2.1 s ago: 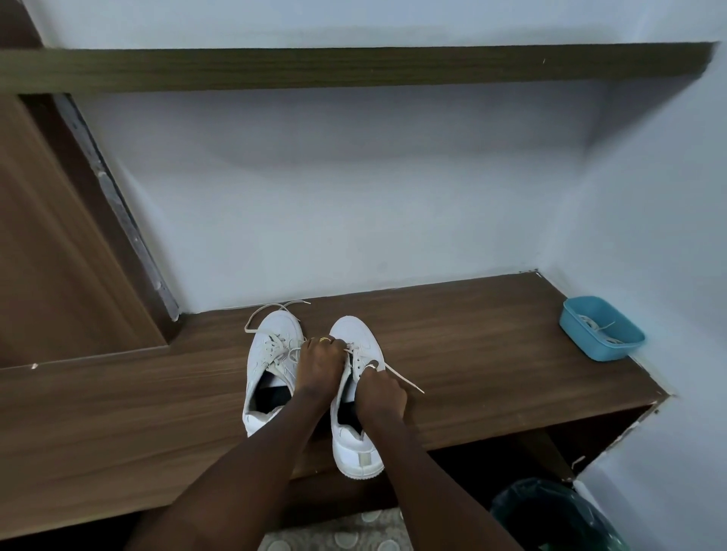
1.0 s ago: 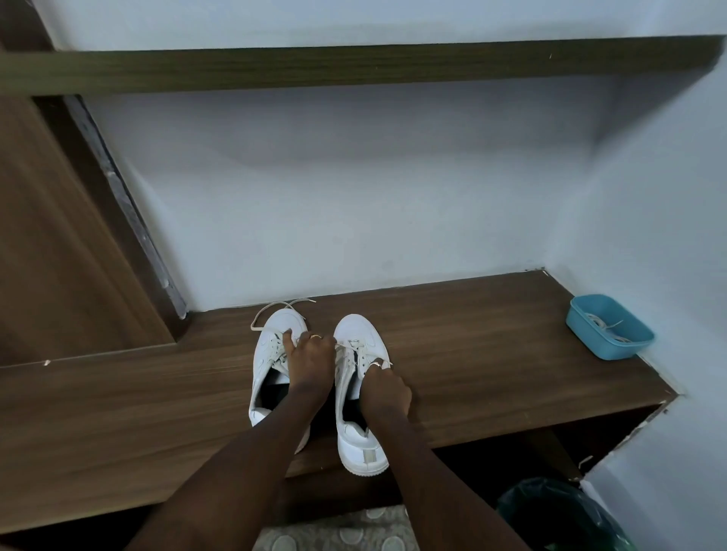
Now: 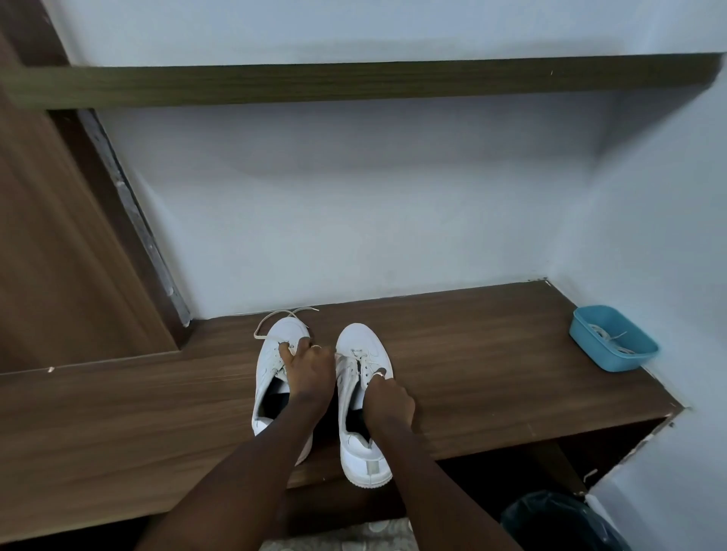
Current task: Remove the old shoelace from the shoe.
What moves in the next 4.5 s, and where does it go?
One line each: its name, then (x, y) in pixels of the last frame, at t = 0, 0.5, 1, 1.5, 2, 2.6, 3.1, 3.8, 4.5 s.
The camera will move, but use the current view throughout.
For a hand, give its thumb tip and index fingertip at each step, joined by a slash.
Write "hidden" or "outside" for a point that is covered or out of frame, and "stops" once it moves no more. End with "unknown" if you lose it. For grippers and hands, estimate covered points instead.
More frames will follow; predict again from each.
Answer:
off-white shoelace: (349, 360) (334, 360) (342, 364) (334, 363) (329, 361) (328, 361) (328, 361) (332, 361) (342, 359)
left hand: (319, 359)/(326, 360) (300, 356)/(308, 358) (321, 343)/(316, 351) (364, 387)/(356, 388) (340, 370)/(346, 372) (345, 366)/(347, 361) stops
right hand: (383, 386)/(385, 367) (384, 387)/(384, 370) (381, 387)/(382, 360) (367, 382)/(371, 363) (360, 357)/(359, 360) (367, 352)/(363, 357) (356, 355)/(356, 351) (360, 359)/(360, 349) (415, 366)/(416, 364)

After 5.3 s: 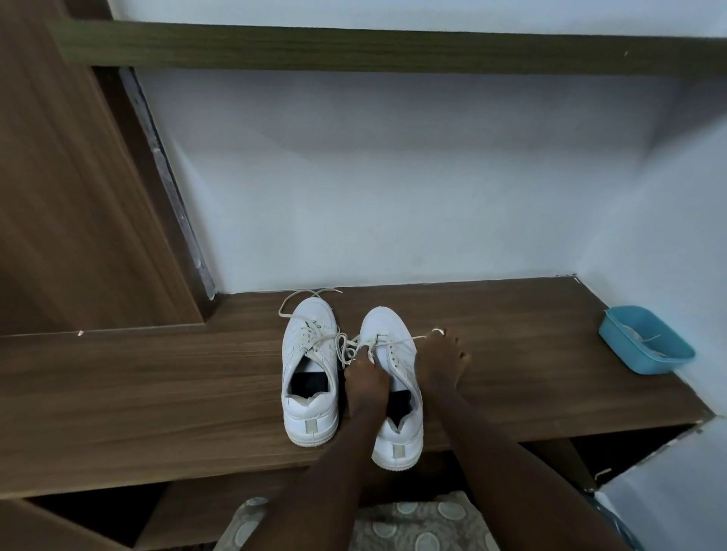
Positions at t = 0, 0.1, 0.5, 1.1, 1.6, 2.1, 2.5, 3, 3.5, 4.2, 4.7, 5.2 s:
off-white shoelace: (373, 344) (373, 344) (368, 344) (387, 343) (368, 343) (386, 341) (378, 343) (378, 341) (385, 341) (419, 343) (458, 367) (433, 353)
left hand: (374, 351)/(372, 346) (374, 350)/(372, 344) (375, 352)/(373, 345) (372, 352)/(373, 348) (372, 351)/(373, 345) (372, 355)/(371, 347) (372, 353)/(371, 345) (370, 352)/(368, 344) (378, 355)/(374, 347) (371, 366)/(369, 348) stops
right hand: (434, 339)/(432, 337) (446, 347)/(445, 343) (386, 338)/(386, 335) (452, 345)/(450, 344) (385, 337)/(384, 340) (439, 340)/(437, 336) (399, 337)/(400, 330) (422, 337)/(419, 338) (406, 340)/(402, 336) (452, 349)/(455, 345) (410, 337)/(406, 336) (455, 355)/(459, 353)

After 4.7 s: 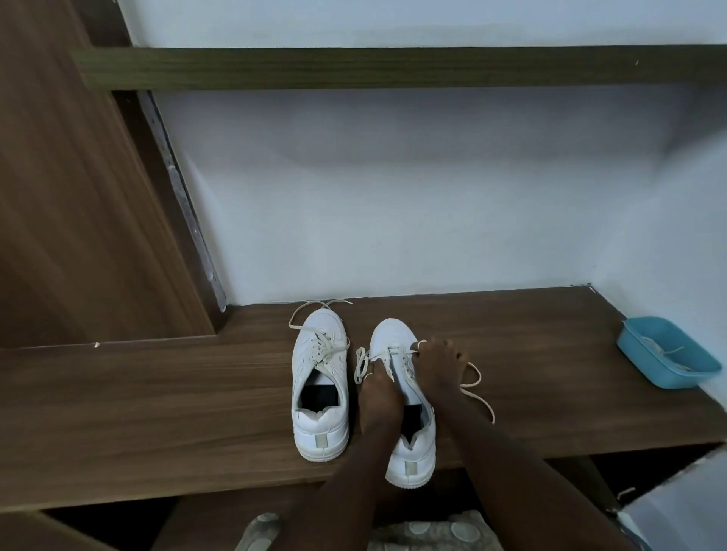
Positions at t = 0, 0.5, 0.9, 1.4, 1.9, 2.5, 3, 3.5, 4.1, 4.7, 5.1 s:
off-white shoelace: (470, 381) (445, 366) (471, 382) (443, 365) (477, 389) (475, 383) (445, 369) (474, 384) (480, 391) (444, 366) (456, 384)
right hand: (420, 350)/(417, 348) (467, 368)/(471, 366) (416, 350)/(416, 350) (461, 362)/(463, 359) (434, 352)/(431, 352) (425, 352)/(425, 350) (463, 364)/(469, 367) (422, 347)/(422, 346) (444, 356)/(444, 354) (459, 358)/(458, 358) (480, 373)/(478, 375)

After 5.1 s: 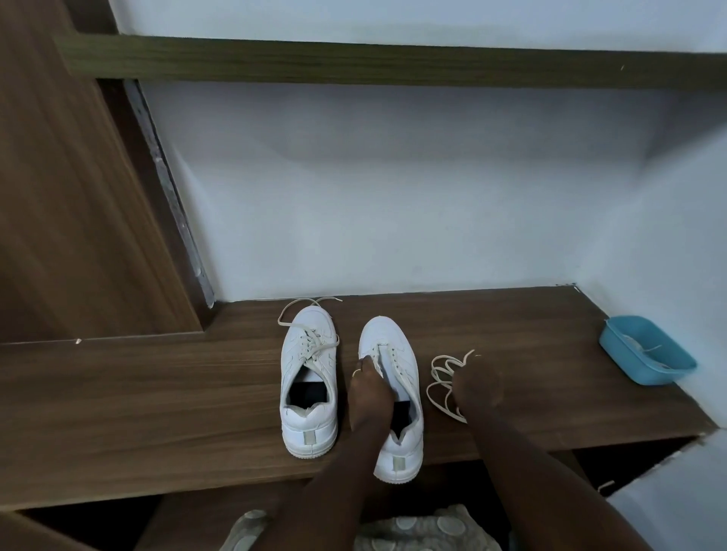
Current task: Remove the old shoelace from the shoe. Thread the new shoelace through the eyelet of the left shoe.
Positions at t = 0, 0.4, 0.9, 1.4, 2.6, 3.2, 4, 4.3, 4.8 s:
white sneaker: (395, 398) (394, 400) (386, 392) (386, 392) (386, 392) (390, 399) (418, 385) stops
white sneaker: (309, 381) (309, 381) (309, 381) (309, 381) (309, 381) (309, 381) (309, 381) (315, 382) (311, 396)
off-white shoelace: (444, 381) (442, 378) (484, 430) (596, 471) hidden hidden hidden hidden hidden
off-white shoelace: (311, 340) (311, 340) (311, 340) (311, 340) (311, 340) (311, 340) (311, 340) (311, 340) (319, 355)
left hand: (372, 375)/(366, 353) (402, 354)/(399, 333) (467, 404)/(463, 352) (608, 473)/(576, 454) (592, 482)/(597, 477) (380, 382)/(370, 373) (385, 354)/(387, 357) (294, 363)/(298, 352) (292, 385)/(311, 371)
right hand: (468, 370)/(465, 372) (431, 392)/(443, 367) (470, 401)/(474, 408) (588, 453)/(589, 449) (606, 475)/(603, 480) (401, 388)/(413, 378) (427, 343)/(427, 336) (339, 360)/(344, 369) (328, 370)/(330, 373)

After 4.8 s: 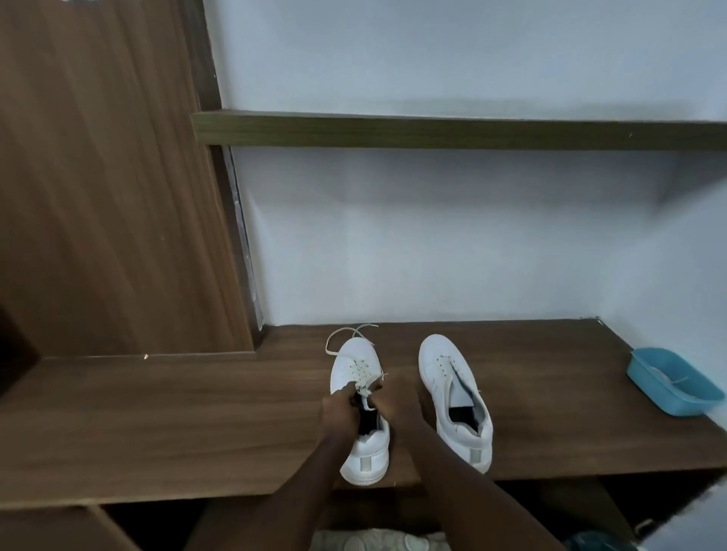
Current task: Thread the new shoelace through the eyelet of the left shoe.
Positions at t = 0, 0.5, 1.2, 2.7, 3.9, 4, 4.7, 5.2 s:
left hand: (345, 401)/(360, 389) (355, 395)/(360, 395) (351, 368)/(353, 391) (299, 162)/(313, 176) (356, 399)/(353, 408) (352, 394)/(351, 400) stops
right hand: (374, 388)/(376, 392) (374, 392)/(375, 400) (378, 389)/(376, 389) (442, 182)/(445, 177) (368, 397)/(365, 389) (369, 398)/(366, 388) (365, 381)/(368, 386) (387, 385)/(386, 392)

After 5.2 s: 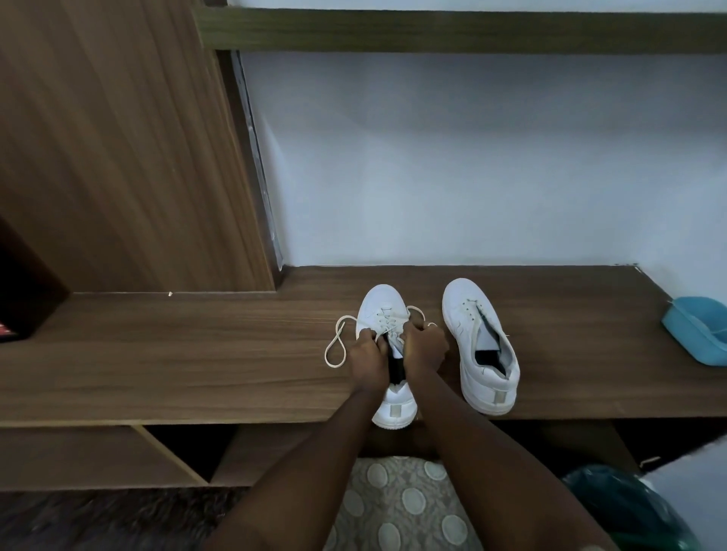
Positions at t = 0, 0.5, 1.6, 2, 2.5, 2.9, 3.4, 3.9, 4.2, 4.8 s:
off-white shoelace: (389, 324) (387, 323) (395, 329) (389, 325) (389, 326) (390, 325) (386, 324) (399, 327) (392, 324) (402, 329)
right hand: (412, 327)/(411, 333) (409, 324)/(411, 323) (443, 325)/(439, 324) (411, 323)/(411, 326) (418, 328)/(412, 320) (417, 331)/(415, 335) (407, 328)/(400, 324) (444, 326)/(439, 325) (416, 329)/(410, 324) (434, 330)/(432, 327)

